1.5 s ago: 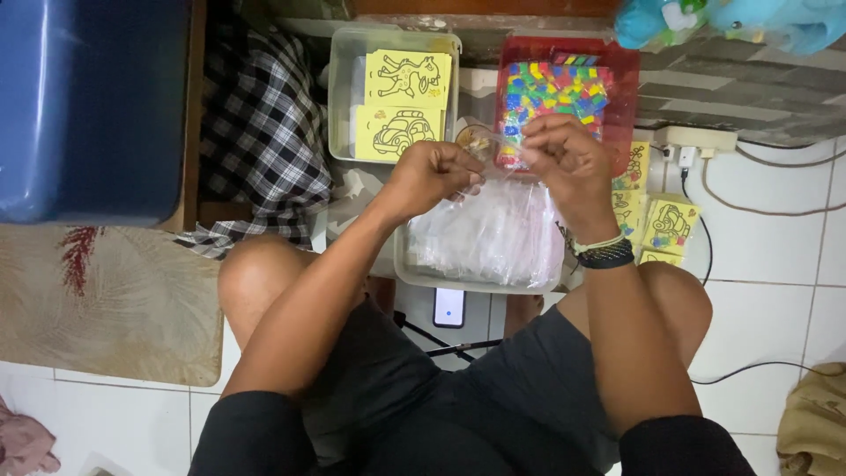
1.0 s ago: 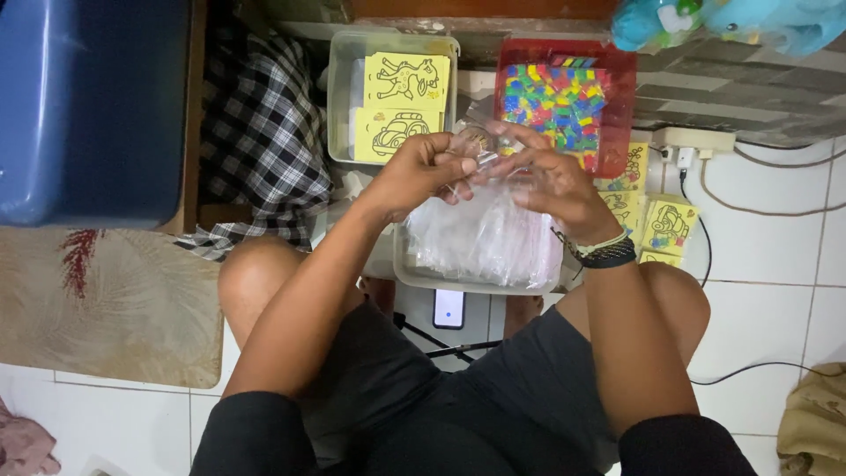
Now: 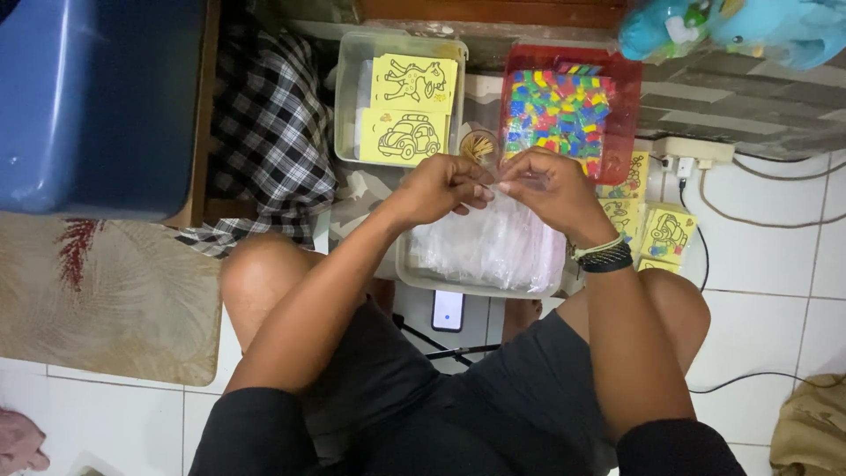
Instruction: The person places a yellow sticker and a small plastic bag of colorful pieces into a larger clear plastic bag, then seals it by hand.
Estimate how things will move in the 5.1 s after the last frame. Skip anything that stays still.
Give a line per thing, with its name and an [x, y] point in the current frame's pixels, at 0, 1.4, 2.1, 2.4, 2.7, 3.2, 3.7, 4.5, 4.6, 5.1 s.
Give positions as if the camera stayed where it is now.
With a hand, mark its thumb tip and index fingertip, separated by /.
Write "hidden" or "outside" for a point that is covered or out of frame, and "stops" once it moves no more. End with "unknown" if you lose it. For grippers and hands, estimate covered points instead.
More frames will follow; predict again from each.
clear plastic bag: [492, 177] [402, 43] [395, 30] [407, 31] [401, 31] [397, 25] [398, 30] [437, 84] [461, 93] [484, 126]
yellow deer sticker card: [414, 82] hidden hidden hidden hidden hidden hidden [551, 119] [586, 99] [597, 70]
left hand: [479, 191]/[488, 183] [386, 80]/[391, 65] [378, 76]/[386, 62] [387, 75]/[396, 62] [386, 72]/[392, 62] [372, 75]/[380, 57] [371, 77]/[377, 57] [409, 110]/[416, 92] [420, 114]/[426, 97] [453, 137]/[461, 128]
right hand: [500, 190]/[505, 184] [443, 93]/[452, 101] [470, 104]/[459, 74] [457, 102]/[450, 85] [456, 100]/[458, 101] [440, 125]/[434, 95] [454, 103]/[451, 90] [605, 95]/[606, 102] [624, 84]/[632, 89] [609, 72]/[620, 75]

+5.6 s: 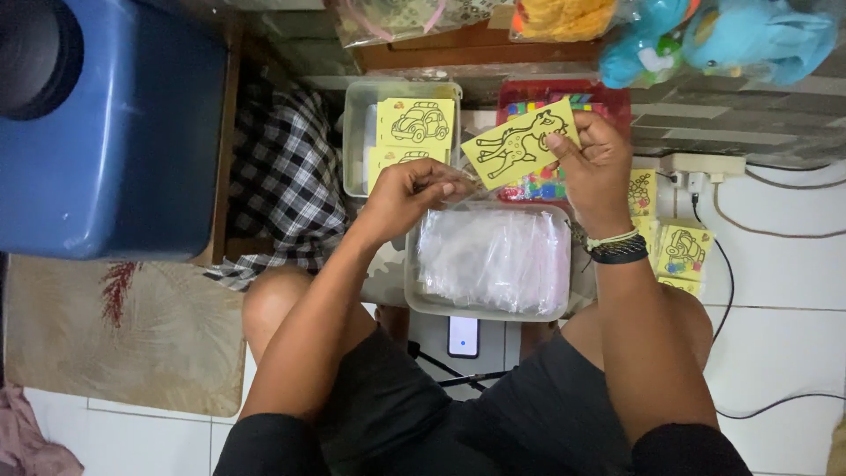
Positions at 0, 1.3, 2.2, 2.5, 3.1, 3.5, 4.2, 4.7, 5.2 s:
clear plastic bag: [463, 184] [471, 178] [452, 152] [445, 150] [448, 143] [451, 151] [483, 183] [482, 193] [474, 183]
yellow deer sticker card: [521, 143] [446, 211] [431, 179] [424, 177] [425, 174] [433, 180] [461, 203] [468, 209] [457, 201]
small packet of colorful pieces: hidden hidden hidden hidden [554, 154] [565, 118] [515, 169] [472, 191] [464, 181]
left hand: [451, 187]/[460, 176] [452, 195]/[457, 187] [419, 178]/[425, 169] [409, 177]/[418, 168] [410, 174]/[418, 162] [418, 182]/[423, 166] [444, 204]/[459, 190] [461, 211]/[472, 193] [453, 201]/[459, 182]
right hand: [548, 133]/[556, 123] [472, 203]/[473, 182] [549, 200]/[557, 164] [561, 183]/[551, 188] [567, 162]/[557, 147] [590, 124]/[594, 114] [522, 165]/[524, 154] [480, 183]/[483, 173] [488, 167]/[483, 175]

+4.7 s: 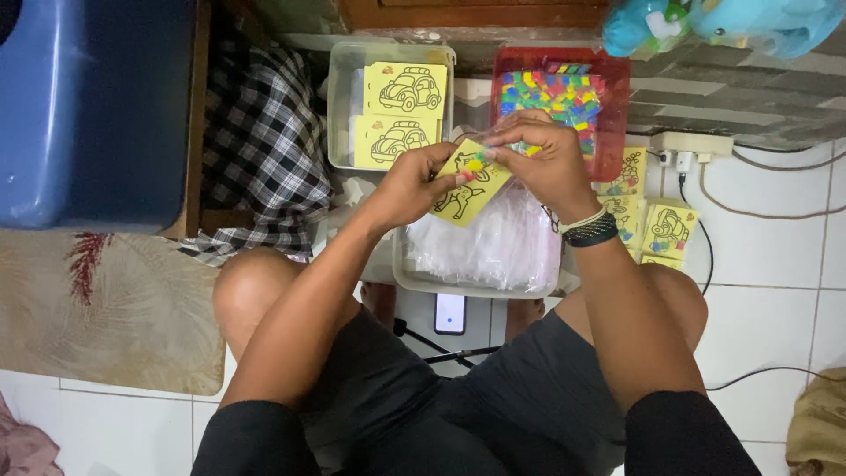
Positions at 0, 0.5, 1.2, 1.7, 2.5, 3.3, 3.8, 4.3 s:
clear plastic bag: [484, 165] [476, 153] [432, 94] [433, 94] [438, 96] [462, 127] [483, 158] [480, 162]
yellow deer sticker card: [469, 182] [458, 173] [422, 128] [421, 127] [423, 128] [444, 150] [461, 178] [464, 182]
small packet of colorful pieces: [475, 163] [465, 152] [417, 100] [415, 101] [419, 103] [448, 133] [465, 164] [473, 168]
thin wooden stick: hidden hidden hidden hidden hidden [558, 91] [501, 138] [480, 151]
left hand: [461, 184]/[473, 165] [454, 173]/[460, 153] [410, 124]/[413, 105] [411, 121]/[412, 113] [413, 122]/[415, 112] [433, 150]/[435, 130] [450, 177]/[457, 165] [453, 182]/[464, 165]
right hand: [483, 155]/[486, 143] [494, 136]/[487, 145] [470, 182]/[466, 171] [480, 155]/[476, 158] [472, 151]/[480, 148] [586, 82]/[594, 84] [515, 127]/[521, 129] [494, 139]/[498, 139]

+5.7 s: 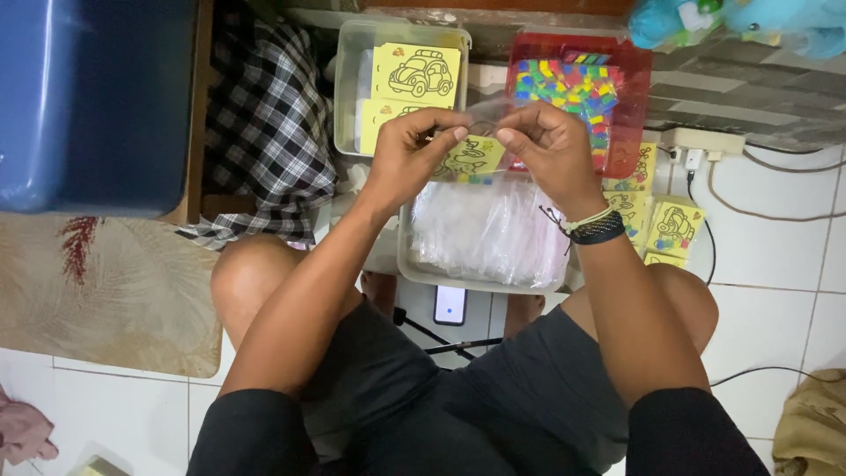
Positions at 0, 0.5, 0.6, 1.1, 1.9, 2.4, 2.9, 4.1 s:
clear plastic bag: [477, 140] [481, 133] [485, 133] [478, 121] [471, 137] [468, 142] [467, 147] [656, 132]
yellow deer sticker card: [469, 157] [477, 155] [483, 154] [469, 145] [463, 145] [464, 145] [465, 147] [654, 130]
small packet of colorful pieces: [468, 178] [479, 180] [484, 181] [467, 171] [462, 167] [466, 167] [472, 177] [670, 158]
left hand: [462, 136]/[469, 123] [458, 139]/[442, 57] [462, 152]/[465, 77] [450, 134]/[461, 110] [450, 129]/[456, 113] [448, 125]/[448, 121] [441, 121]/[441, 122] [447, 218]/[463, 185]
right hand: [499, 132]/[502, 123] [525, 115]/[517, 130] [531, 111]/[522, 126] [515, 126]/[548, 58] [509, 126]/[506, 119] [511, 122]/[507, 122] [498, 135]/[506, 113] [705, 136]/[710, 129]

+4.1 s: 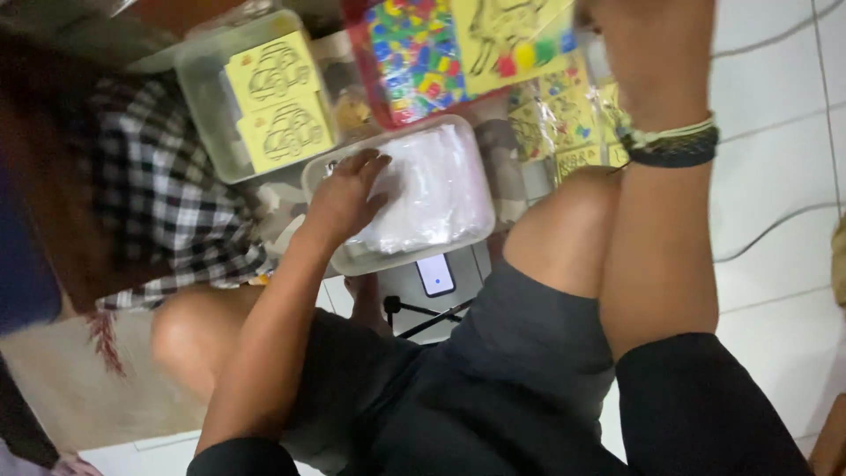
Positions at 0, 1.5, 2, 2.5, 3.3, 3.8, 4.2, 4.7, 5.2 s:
clear plastic bag: [518, 29] [591, 177] [591, 156] hidden hidden hidden hidden hidden hidden
yellow deer sticker card: [513, 29] [590, 176] [590, 155] hidden hidden hidden hidden hidden hidden
clear plastic bag: hidden [404, 197] [392, 171] [375, 179] [384, 162] [393, 183] [397, 197] [399, 208] [390, 161]
left hand: [382, 201]/[385, 162] [415, 207]/[420, 178] [407, 181]/[405, 155] [374, 190]/[377, 176] [373, 214]/[356, 172] [380, 193]/[382, 179] [390, 198]/[389, 183] [392, 199]/[388, 183] [377, 190]/[378, 178]
right hand: [561, 11]/[562, 1] [573, 190]/[590, 171] [570, 187]/[577, 168] [681, 72]/[682, 51] [412, 148]/[411, 138] [399, 181]/[398, 162] [392, 198]/[376, 147] [400, 208]/[395, 191] [399, 138]/[396, 126]

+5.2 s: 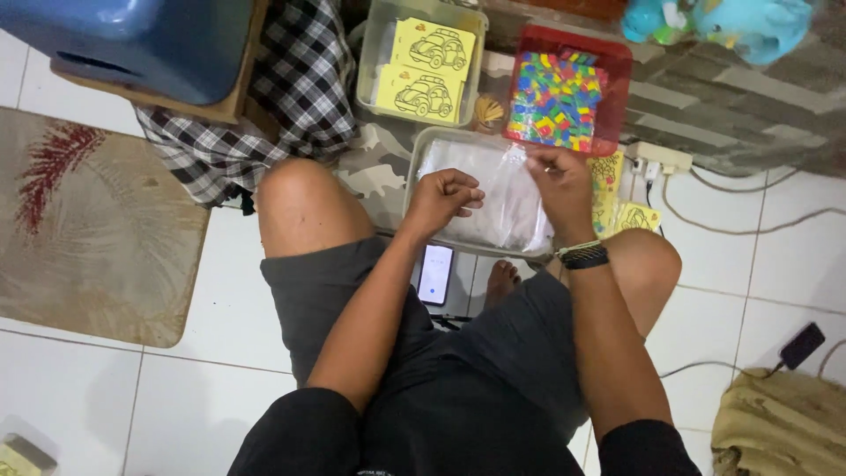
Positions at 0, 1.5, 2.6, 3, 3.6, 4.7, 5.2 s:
clear plastic bag: [502, 176] [486, 181] [482, 176] [489, 174] [502, 174] [498, 166] [498, 161]
yellow car sticker card: [419, 95] [407, 101] [421, 88] [537, 43] [520, 114] [511, 122] [516, 124]
right hand: [527, 162]/[528, 153] [451, 73]/[452, 67] [452, 68]/[447, 73] [557, 79]/[570, 72] [531, 137]/[545, 132] [527, 142]/[555, 90] [534, 141]/[560, 91]

